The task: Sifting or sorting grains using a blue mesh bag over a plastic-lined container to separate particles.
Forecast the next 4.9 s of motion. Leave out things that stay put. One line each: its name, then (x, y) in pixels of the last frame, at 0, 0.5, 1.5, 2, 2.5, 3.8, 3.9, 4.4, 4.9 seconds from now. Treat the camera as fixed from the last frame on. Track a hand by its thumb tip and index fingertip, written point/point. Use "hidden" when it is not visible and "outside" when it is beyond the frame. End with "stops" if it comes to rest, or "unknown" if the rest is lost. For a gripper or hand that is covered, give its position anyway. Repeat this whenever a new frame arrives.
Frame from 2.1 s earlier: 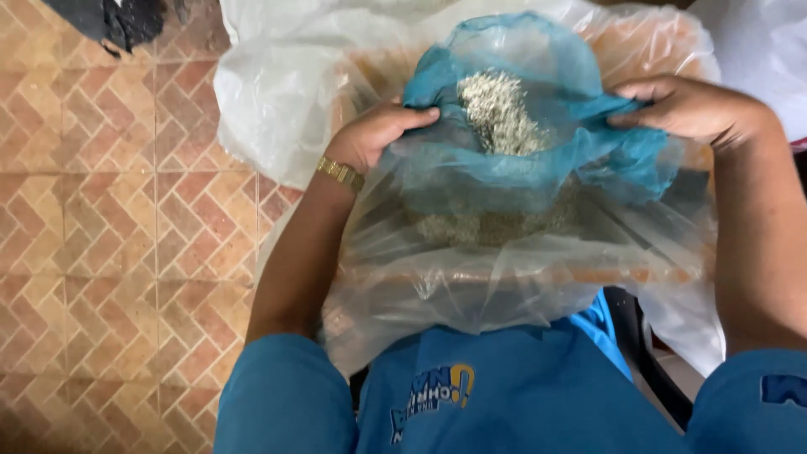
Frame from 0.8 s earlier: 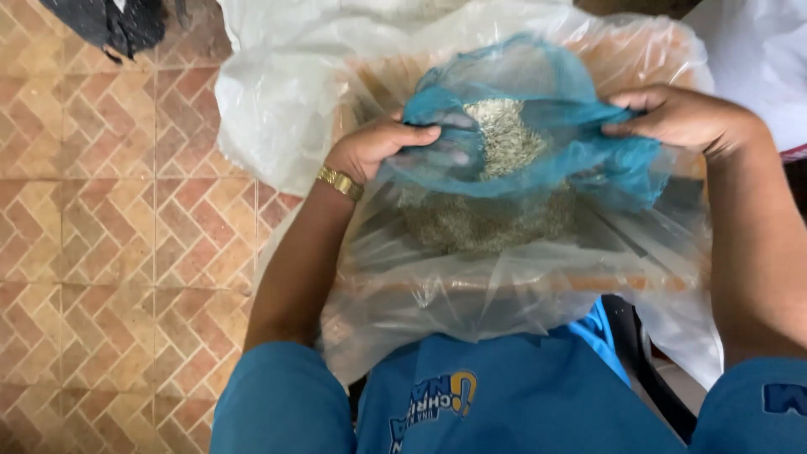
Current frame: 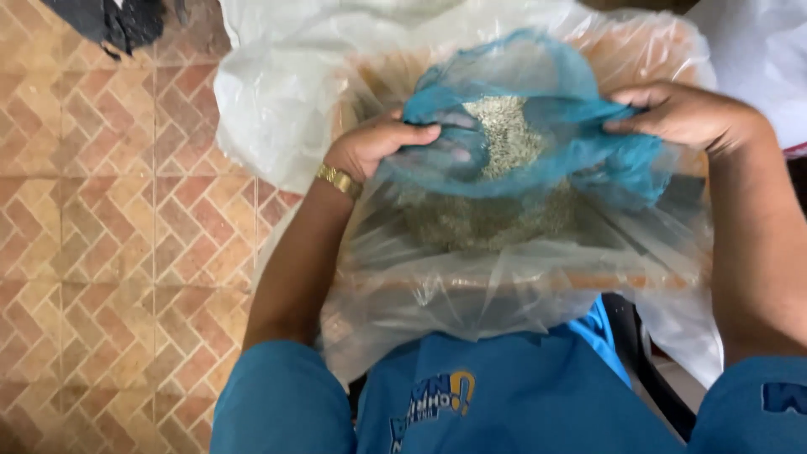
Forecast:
left hand: (443, 131)/(471, 118) (444, 122)/(472, 111) (440, 132)/(469, 121) (434, 128)/(452, 119) (437, 134)/(461, 119) (438, 133)/(464, 122) (436, 120)/(455, 99) (431, 134)/(448, 127) (433, 129)/(459, 116)
right hand: (612, 130)/(601, 98) (610, 135)/(594, 112) (600, 136)/(580, 136) (609, 130)/(587, 126) (605, 129)/(584, 117) (607, 131)/(589, 127) (609, 134)/(592, 116) (607, 130)/(588, 125) (597, 140)/(580, 126)

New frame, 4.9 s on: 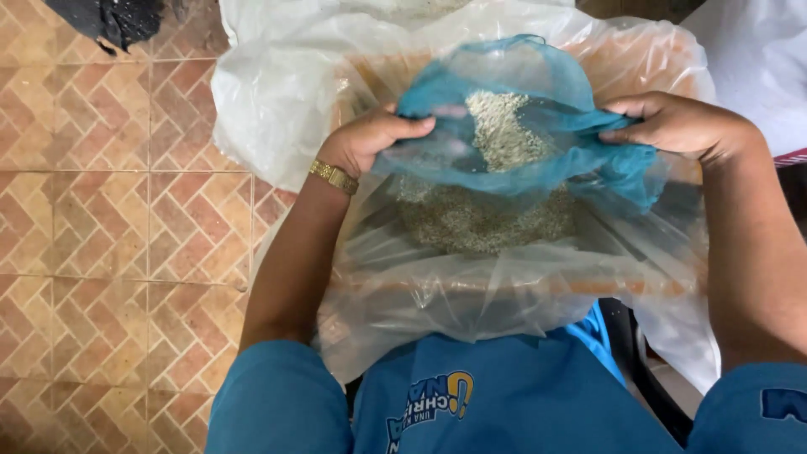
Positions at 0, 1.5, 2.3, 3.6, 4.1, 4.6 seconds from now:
blue mesh bag with grains: (517, 126) (521, 121) (557, 101) (556, 100) (558, 103) (542, 114)
left hand: (439, 124)/(465, 112) (443, 124)/(464, 114) (436, 124)/(438, 110) (436, 122)/(435, 111) (439, 124)/(439, 112) (440, 130)/(436, 122)
right hand: (602, 140)/(585, 126) (607, 132)/(594, 123) (658, 100)/(638, 78) (659, 94)/(640, 69) (663, 98)/(644, 74) (651, 105)/(632, 73)

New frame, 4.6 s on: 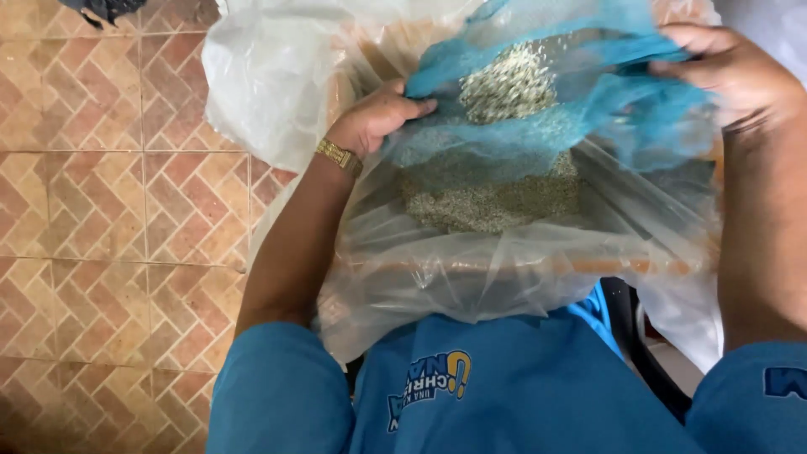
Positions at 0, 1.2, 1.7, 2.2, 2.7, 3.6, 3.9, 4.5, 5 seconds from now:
blue mesh bag with grains: (545, 86) (558, 76) (537, 100) (531, 100) stops
left hand: (438, 105)/(434, 97) (442, 107)/(421, 85) (438, 117)/(428, 128) (445, 115)/(429, 128) (444, 117)/(448, 117) stops
right hand: (659, 74)/(640, 40) (667, 70)/(648, 46) (607, 110)/(600, 107) (546, 178)/(525, 184) (487, 144)/(484, 95) (510, 141)/(526, 101) (517, 127)/(516, 111) (506, 151)/(515, 119) (512, 110)/(520, 110)

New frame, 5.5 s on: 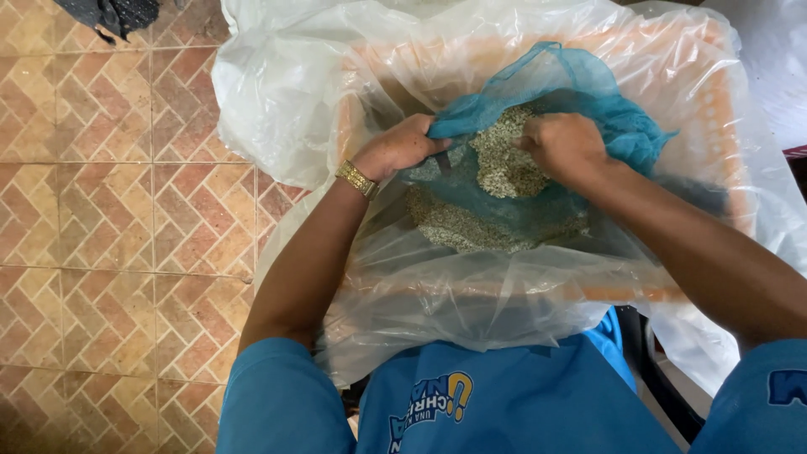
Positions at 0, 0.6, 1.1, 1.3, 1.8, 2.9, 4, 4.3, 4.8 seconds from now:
left hand: (460, 139)/(459, 135) (457, 138)/(458, 134) (454, 139)/(454, 136) (456, 138)/(453, 134) (459, 139)/(457, 133) (459, 139)/(457, 128) (455, 142)/(456, 151) (458, 141)/(458, 133) (457, 141)/(457, 133)
right hand: (521, 141)/(531, 141) (500, 154)/(500, 152) (520, 178)/(518, 144) (509, 156)/(514, 156) (532, 200)/(536, 163) (511, 136)/(521, 132) (504, 140)/(496, 113) (483, 170)/(482, 161) (519, 132)/(510, 108)

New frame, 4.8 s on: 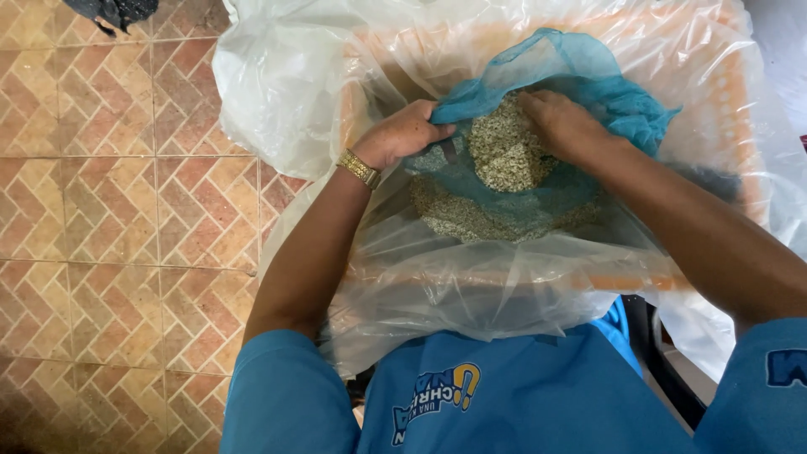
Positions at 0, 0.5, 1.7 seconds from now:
left hand: (462, 129)/(462, 122) (461, 128)/(459, 117) (456, 130)/(461, 141)
right hand: (526, 120)/(516, 95) (527, 118)/(535, 117) (549, 151)/(545, 149)

